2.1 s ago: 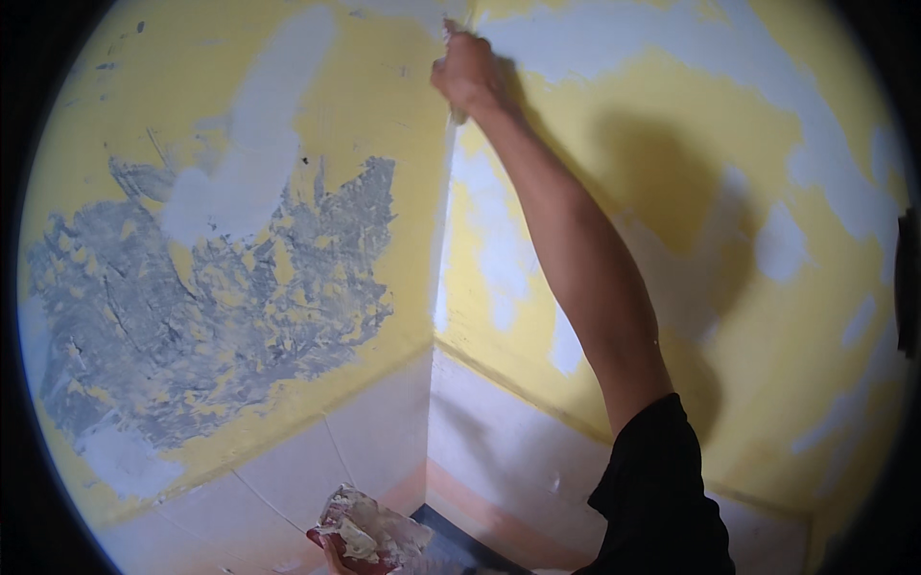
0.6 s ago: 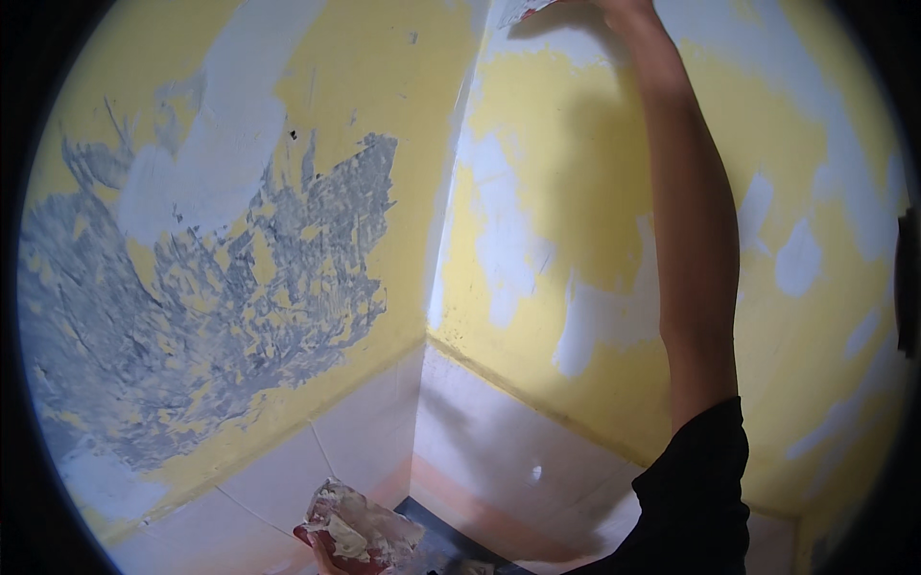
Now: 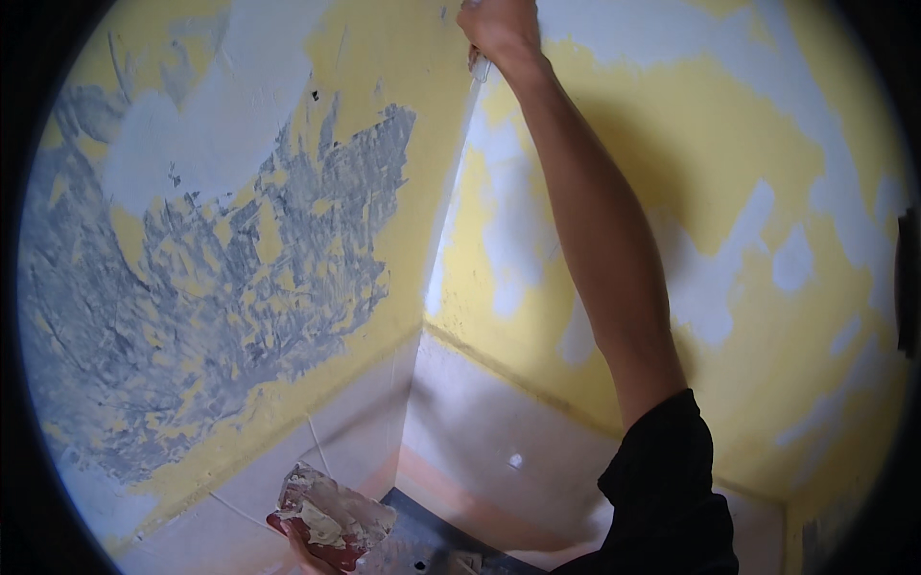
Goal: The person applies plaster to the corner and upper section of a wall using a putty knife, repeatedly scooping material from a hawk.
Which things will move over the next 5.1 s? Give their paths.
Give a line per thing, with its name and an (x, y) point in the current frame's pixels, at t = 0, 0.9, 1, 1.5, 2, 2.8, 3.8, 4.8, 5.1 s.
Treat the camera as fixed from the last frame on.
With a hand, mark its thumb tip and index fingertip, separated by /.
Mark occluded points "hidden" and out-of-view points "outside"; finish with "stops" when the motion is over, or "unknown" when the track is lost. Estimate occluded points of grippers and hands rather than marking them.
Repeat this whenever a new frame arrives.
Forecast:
red plaster-coated scraper: (478, 55) (485, 389) (467, 470) (441, 514) (451, 495) (532, 292) (469, 99) (498, 372) (428, 538)
red scraper with plaster lump: (334, 519) (377, 512) (371, 523) (353, 537) (363, 564) (359, 524) (349, 537) (374, 537) (363, 552)
left hand: (288, 522)/(316, 521) (305, 526)/(325, 495) (305, 529)/(325, 498) (287, 546)/(299, 522) (292, 538)/(316, 525) (307, 529)/(328, 514) (310, 538)/(333, 526) (306, 542)/(321, 519) (305, 554)/(324, 527)
right hand: (484, 5)/(489, 4) (532, 448)/(531, 415) (506, 518)/(498, 492) (485, 517)/(469, 511) (476, 464)/(446, 429) (578, 323)/(574, 287) (477, 126)/(501, 72) (537, 389)/(554, 335) (474, 553)/(471, 548)

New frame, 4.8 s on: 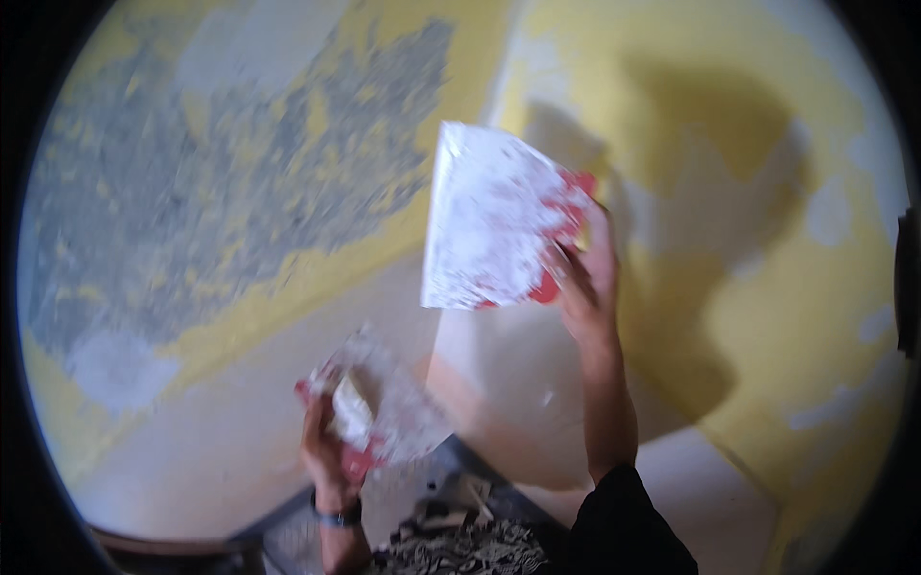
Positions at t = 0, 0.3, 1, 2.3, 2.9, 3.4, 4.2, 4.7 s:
red plaster-coated scraper: (497, 218) (420, 408) (451, 386) (504, 10) (533, 0) (430, 216) (470, 376) (448, 413)
red scraper with plaster lump: (371, 407) (353, 414) (362, 431) (348, 421) (347, 425) (344, 426) (348, 417) (354, 421)
left hand: (304, 405)/(323, 385) (296, 410)/(321, 385) (312, 398)/(339, 391) (305, 421)/(327, 405) (301, 426)/(323, 407) (296, 429)/(314, 411) (291, 404)/(315, 392) (316, 391)/(344, 389)
right hand: (535, 239)/(554, 189) (463, 432)/(460, 425) (471, 357)/(440, 321) (490, 11)/outside (545, 13)/outside (477, 238)/(496, 186) (511, 362)/(503, 326) (453, 382)/(428, 356)

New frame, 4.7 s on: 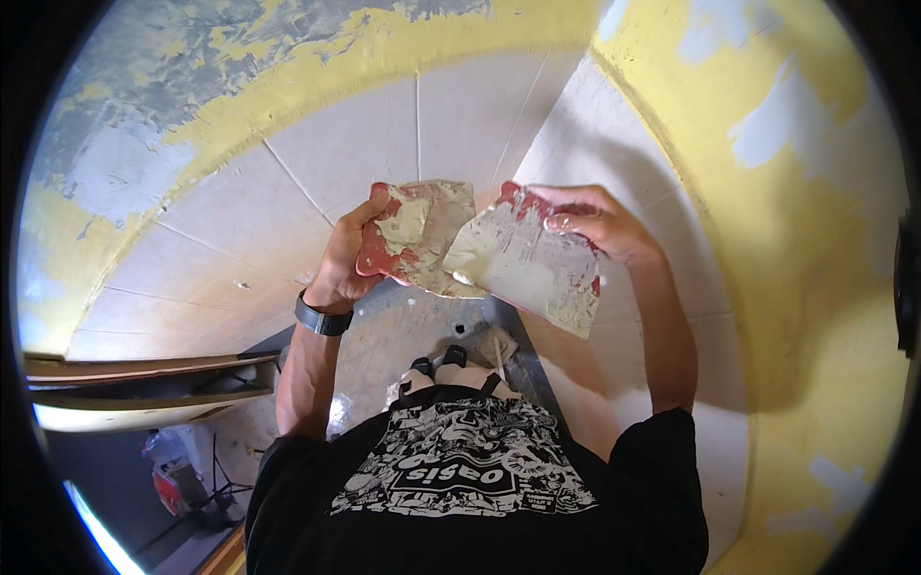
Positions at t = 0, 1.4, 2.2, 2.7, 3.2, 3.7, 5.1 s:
red plaster-coated scraper: (530, 259) hidden hidden hidden (474, 263) hidden (468, 285)
red scraper with plaster lump: (419, 237) (401, 232) (389, 256) (368, 264) (380, 249) (394, 255) (384, 294)
left hand: (385, 191)/(419, 197) (357, 217)/(383, 222) (335, 256)/(365, 241) (309, 262)/(326, 251) (330, 249)/(364, 217) (328, 254)/(352, 228) (298, 289)/(328, 259)

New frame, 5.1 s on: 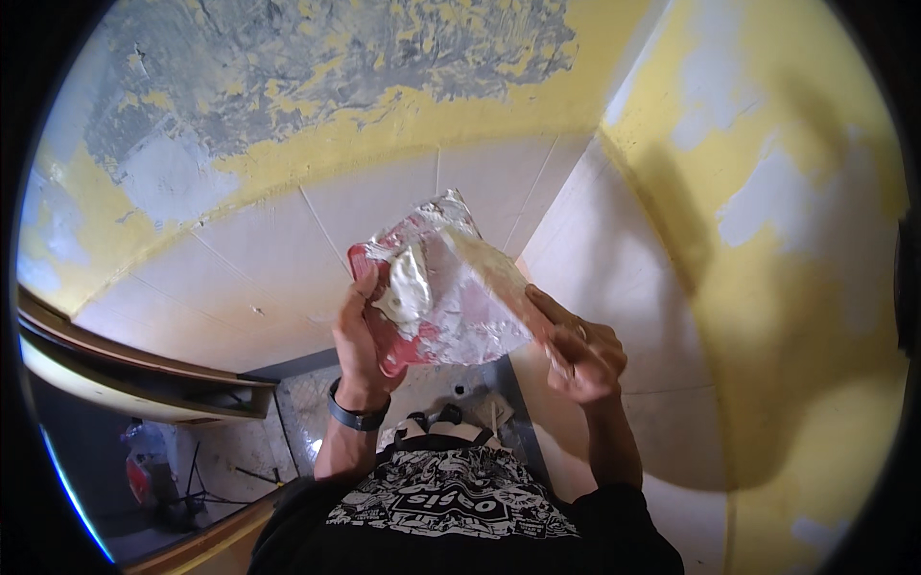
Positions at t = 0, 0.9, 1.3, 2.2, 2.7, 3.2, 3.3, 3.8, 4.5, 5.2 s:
red plaster-coated scraper: (499, 282) (525, 319) (511, 374) (431, 459) (393, 508) outside outside (423, 549) (410, 529) (392, 544)
red scraper with plaster lump: (432, 287) (424, 319) (437, 324) (436, 349) (433, 392) (534, 366) (539, 361) (579, 348) (543, 405) (517, 437)
left hand: (364, 273)/(391, 255) (395, 280)/(422, 282) (421, 286)/(446, 296) (438, 303)/(461, 319) (449, 348)/(472, 369) (575, 295)/(583, 326) (593, 288)/(598, 320) (619, 300)/(633, 319) (592, 362)/(608, 392) (568, 410)/(564, 446)
right hand: (557, 335)/(560, 316) (544, 294)/(532, 254) (534, 356)/(530, 327) (422, 480)/(459, 473) (366, 526)/(409, 541) outside outside outside (374, 559)/outside (332, 535)/outside

